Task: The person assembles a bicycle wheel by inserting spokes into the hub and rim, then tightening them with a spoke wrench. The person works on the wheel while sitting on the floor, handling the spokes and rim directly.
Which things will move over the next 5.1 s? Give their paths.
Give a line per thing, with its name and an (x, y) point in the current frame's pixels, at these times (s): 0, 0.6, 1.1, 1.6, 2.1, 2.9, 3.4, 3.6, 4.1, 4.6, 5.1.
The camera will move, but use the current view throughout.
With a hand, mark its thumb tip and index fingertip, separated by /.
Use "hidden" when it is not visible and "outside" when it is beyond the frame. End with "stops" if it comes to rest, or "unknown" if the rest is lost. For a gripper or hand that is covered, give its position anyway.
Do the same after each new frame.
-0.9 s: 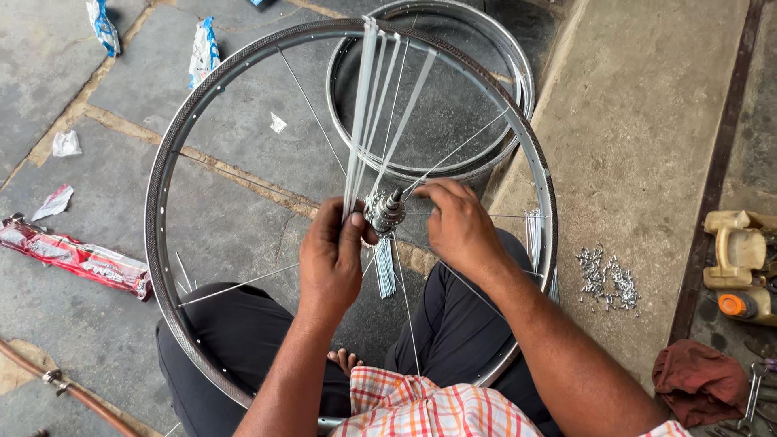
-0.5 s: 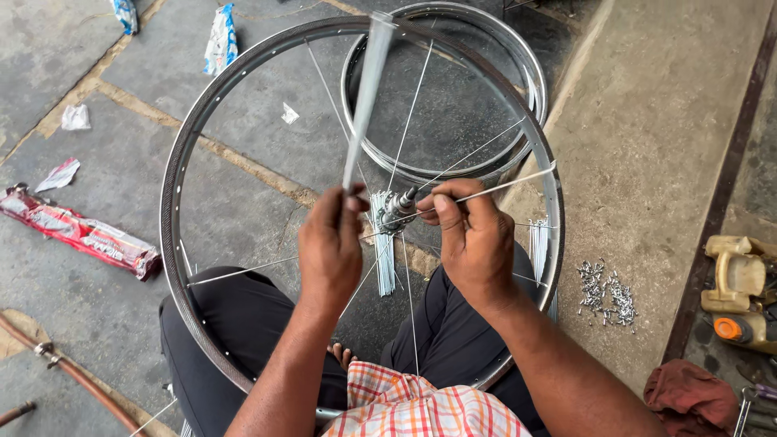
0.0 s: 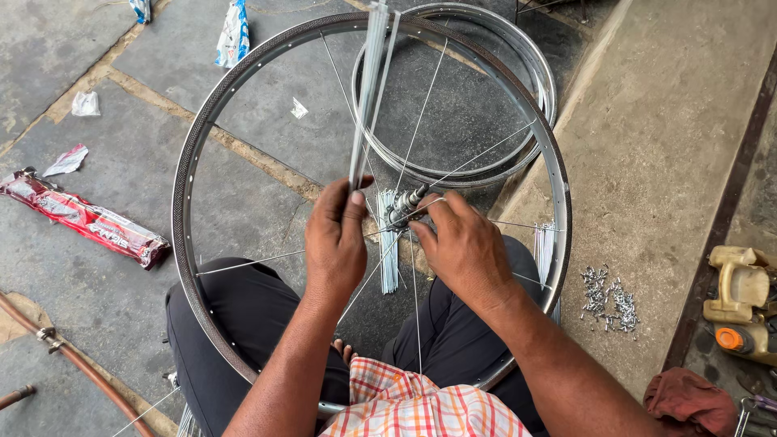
bicycle wheel with hub and spokes: (374, 214) (370, 214) (371, 214) (367, 213) (368, 212) (352, 214) (366, 213) (357, 213) (377, 208) (391, 206) (398, 202)
bunch of silver spokes: (369, 100) (322, 96) (344, 93) (336, 100) (388, 94) (303, 95) (322, 89) (379, 92) (389, 108) (372, 100) (371, 97)
single silver spoke: hidden (437, 173) (412, 182) hidden hidden hidden hidden hidden hidden hidden hidden
single silver spoke: hidden hidden hidden hidden hidden (475, 112) (426, 161) hidden hidden hidden hidden
single silver spoke: hidden hidden hidden hidden hidden hidden hidden hidden (469, 132) (510, 135) (441, 158)
left hand: (360, 192)/(368, 180) (331, 187)/(340, 174) (348, 189)/(354, 183) (342, 186)/(349, 172) (361, 192)/(369, 185) (318, 184)/(326, 183) (328, 185)/(338, 185) (360, 191)/(370, 193) (382, 199)/(395, 187) (385, 201)/(395, 207) (386, 199)/(393, 203)
right hand: (416, 224)/(426, 206) (408, 191)/(412, 185) (395, 199)/(396, 189) (392, 170)/(395, 165) (401, 171)/(400, 152) (439, 138)/(438, 137) (426, 180)/(417, 174) (441, 168)/(429, 163) (457, 174)/(451, 188) (479, 163)/(468, 167) (441, 179)/(441, 174)

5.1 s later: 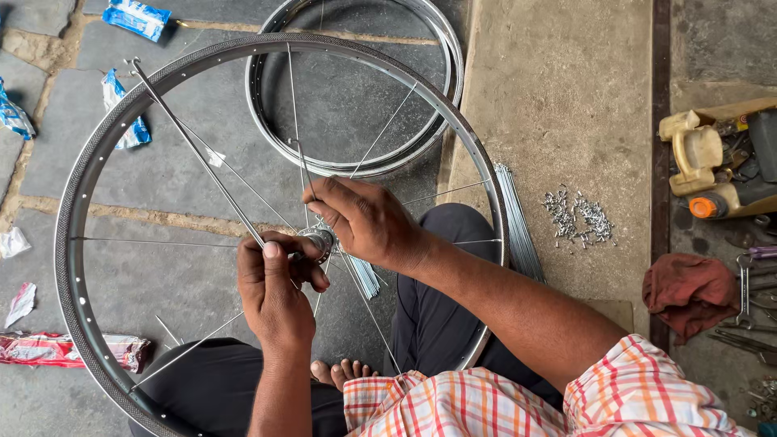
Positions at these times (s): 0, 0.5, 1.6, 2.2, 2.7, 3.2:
bicycle wheel with hub and spokes: (287, 240) (286, 242) (284, 229) (280, 246) (235, 180) (149, 279)
bunch of silver spokes: (200, 155) (200, 157) (538, 212) hidden hidden hidden
left hand: (269, 245)/(283, 242) (269, 244)/(284, 242) (350, 260)/(322, 215) (241, 254)/(234, 228) (146, 350)/(146, 330) (160, 382)/(162, 362)
right hand: (312, 202)/(313, 196) (311, 215)/(307, 203) (537, 213)/(541, 206) (474, 156)/(465, 162) (471, 164)/(476, 127) (238, 287)/(233, 252)

